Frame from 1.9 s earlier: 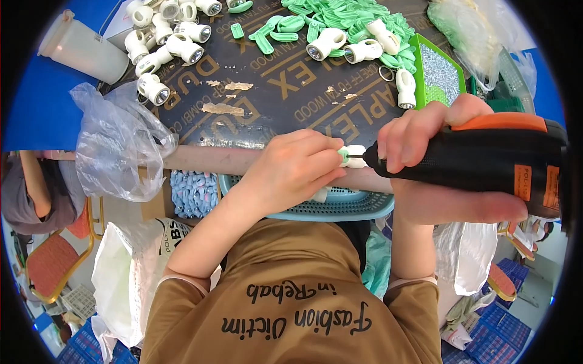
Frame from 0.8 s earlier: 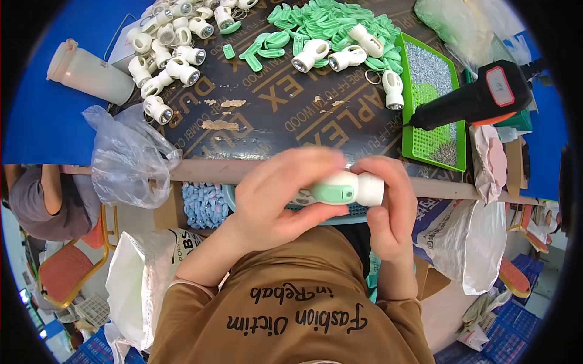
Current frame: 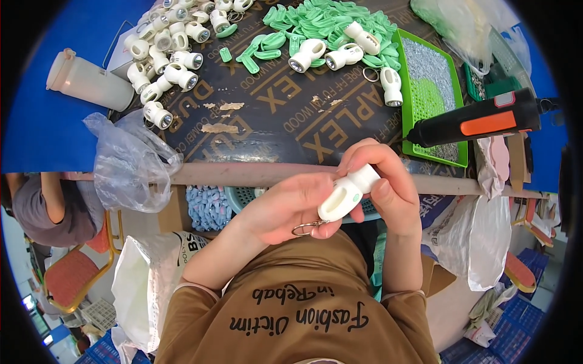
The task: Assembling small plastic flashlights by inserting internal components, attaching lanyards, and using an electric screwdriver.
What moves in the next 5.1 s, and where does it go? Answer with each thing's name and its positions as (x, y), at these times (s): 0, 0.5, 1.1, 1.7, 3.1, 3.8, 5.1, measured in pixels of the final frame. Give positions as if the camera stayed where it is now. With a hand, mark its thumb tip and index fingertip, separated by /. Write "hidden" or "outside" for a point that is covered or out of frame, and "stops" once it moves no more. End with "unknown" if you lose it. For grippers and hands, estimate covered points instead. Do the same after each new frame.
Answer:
white keychain flashlight: (307, 55) (307, 55) (307, 55) (307, 55) (312, 45) (300, 127) (326, 159)
left hand: (331, 179)/(357, 193) (342, 204)/(359, 191) (337, 213)/(355, 182) (336, 214)/(353, 177) (287, 139)/(295, 131) (302, 146)/(304, 110) (323, 174)/(330, 149)
right hand: (383, 185)/(345, 167) (363, 185)/(340, 167) (345, 206)/(342, 150) (340, 207)/(341, 153) (310, 77)/(301, 60) (340, 103)/(332, 90) (348, 173)/(342, 162)

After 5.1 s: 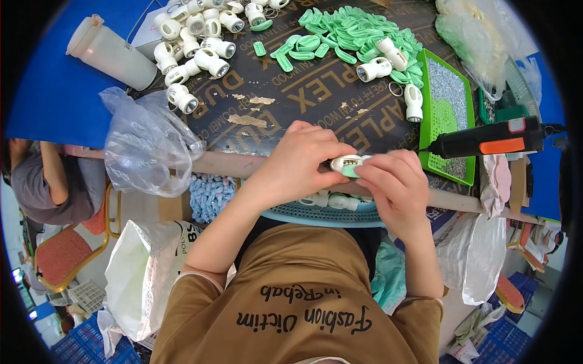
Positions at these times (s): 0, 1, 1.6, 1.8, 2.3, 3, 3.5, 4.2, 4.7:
black and orange electric screwdriver: (487, 139) (487, 139) (487, 137) (493, 153) (517, 160) (502, 126) (517, 136) (517, 140) (515, 135)
white keychain flashlight: (351, 164) (347, 164) (356, 165) (359, 166) (359, 166) (360, 166) (364, 167) (359, 166) (370, 164)
left hand: (342, 178)/(351, 155) (342, 180)/(346, 158) (347, 178)/(355, 155) (351, 178)/(359, 156) (351, 183)/(354, 160) (347, 181)/(345, 168) (353, 184)/(346, 170) (348, 182)/(347, 170) (362, 184)/(371, 159)
right hand: (367, 180)/(365, 168) (356, 181)/(349, 163) (495, 149)/(505, 119) (477, 167)/(492, 120) (531, 171)/(519, 128) (518, 124)/(495, 102) (551, 167)/(519, 101) (547, 168)/(513, 110) (543, 158)/(507, 104)

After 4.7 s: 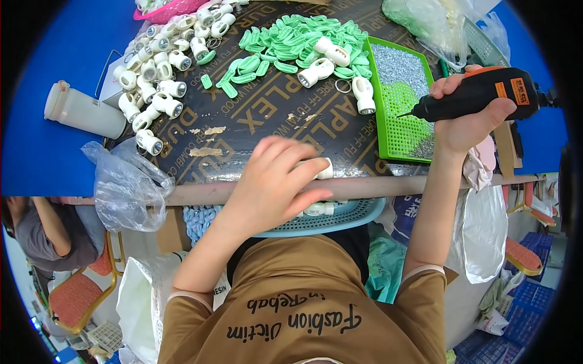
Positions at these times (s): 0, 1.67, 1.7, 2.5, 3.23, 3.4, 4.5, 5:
black and orange electric screwdriver: (477, 96) (441, 109) (441, 109) (441, 109) (441, 109) (441, 109) (500, 183) (485, 149)
white keychain flashlight: (320, 169) (304, 159) (304, 159) (312, 173) (306, 172) (312, 171) stops
green plastic battery cover: hidden (327, 194) (333, 188) (341, 179) (303, 174) stops
left hand: (320, 189)/(322, 163) (321, 197)/(321, 170) (322, 192)/(321, 157) (299, 188)/(311, 159) (308, 185)/(312, 140) (308, 188)/(314, 154) (305, 191)/(314, 158) (309, 196)/(313, 155)
right hand: (516, 112)/(464, 66) (341, 199)/(337, 180) (345, 196)/(341, 178) (353, 187)/(352, 177) (323, 184)/(309, 171) (329, 184)/(313, 170) (507, 185)/(505, 147) (496, 147)/(485, 117)

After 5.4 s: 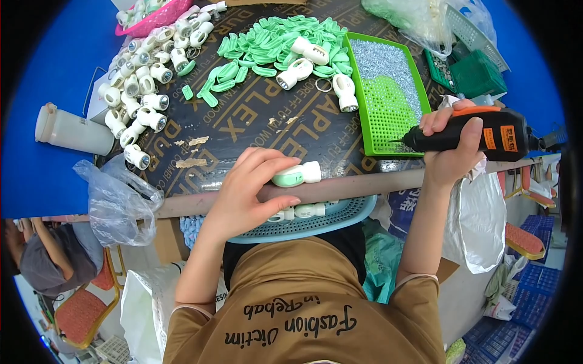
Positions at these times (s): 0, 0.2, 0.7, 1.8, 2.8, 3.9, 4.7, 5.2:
black and orange electric screwdriver: (469, 133) (466, 131) (464, 124) (411, 154) (360, 141) (308, 165) (402, 82) (415, 70)
white keychain flashlight: (297, 174) (298, 174) (297, 175) (301, 174) (300, 174) (300, 177) (297, 178) (311, 197)
green plastic battery cover: (288, 178) (290, 179) (288, 178) (300, 175) (299, 175) (301, 176) (296, 179) (302, 202)
left hand: (295, 203)/(297, 162) (294, 201)/(297, 170) (291, 189)/(293, 169) (297, 191)/(295, 177) (298, 192)/(295, 179) (296, 193)/(298, 180) (295, 195)/(290, 180) (311, 216)/(306, 174)
right hand: (471, 118)/(459, 102) (467, 115)/(457, 101) (441, 107)/(449, 92) (531, 219)/(439, 86) (498, 190)/(367, 83) (472, 220)/(340, 108) (441, 95)/(435, 67) (338, 210)/(324, 172)

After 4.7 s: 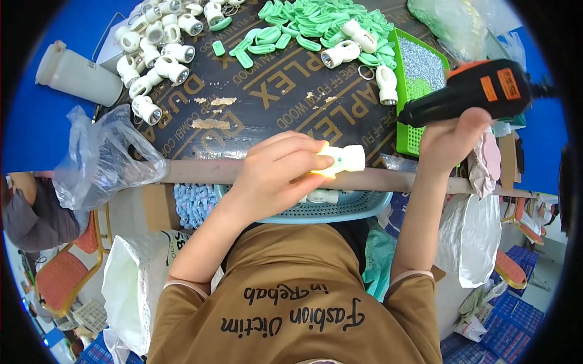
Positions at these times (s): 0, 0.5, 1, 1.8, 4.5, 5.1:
black and orange electric screwdriver: (466, 96) (483, 141) stops
white keychain flashlight: (338, 160) (361, 183) (364, 179) (363, 197) (334, 185) (329, 180)
green plastic battery cover: (332, 161) (347, 187) (350, 182) hidden hidden hidden
left hand: (326, 178)/(326, 162) (347, 203)/(358, 158) (346, 197)/(355, 158) (341, 191)/(371, 196) (329, 196)/(358, 172) (329, 196)/(345, 171)
right hand: (491, 118)/(484, 90) (385, 202)/(374, 160) (391, 183)/(371, 156) (406, 208)/(356, 174) unknown

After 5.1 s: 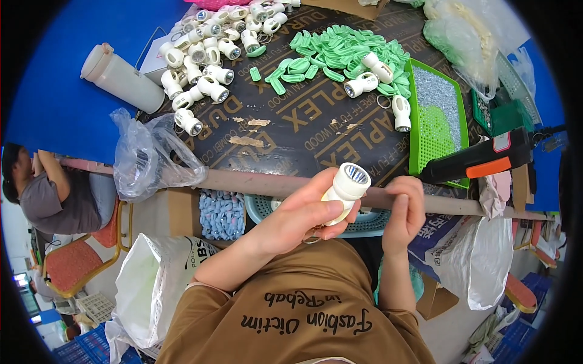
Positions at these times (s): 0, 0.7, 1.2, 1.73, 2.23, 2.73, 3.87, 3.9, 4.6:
white keychain flashlight: (343, 193) (345, 204) (346, 216) (352, 216) (354, 210) (355, 214) (350, 203) (350, 202) (340, 203)
left hand: (342, 205)/(359, 188) (339, 213)/(365, 192) (346, 226)/(369, 198) (354, 238)/(368, 197) (354, 230)/(368, 204) (363, 234)/(370, 201) (356, 221)/(362, 197) (356, 222)/(362, 197) (341, 222)/(353, 194)
right hand: (399, 193)/(388, 190) (356, 207)/(372, 192) (357, 216)/(370, 207) (364, 181)/(368, 170) (384, 201)/(374, 168) (388, 218)/(356, 200) (362, 183)/(363, 174) (362, 183)/(363, 174) (354, 184)/(355, 174)

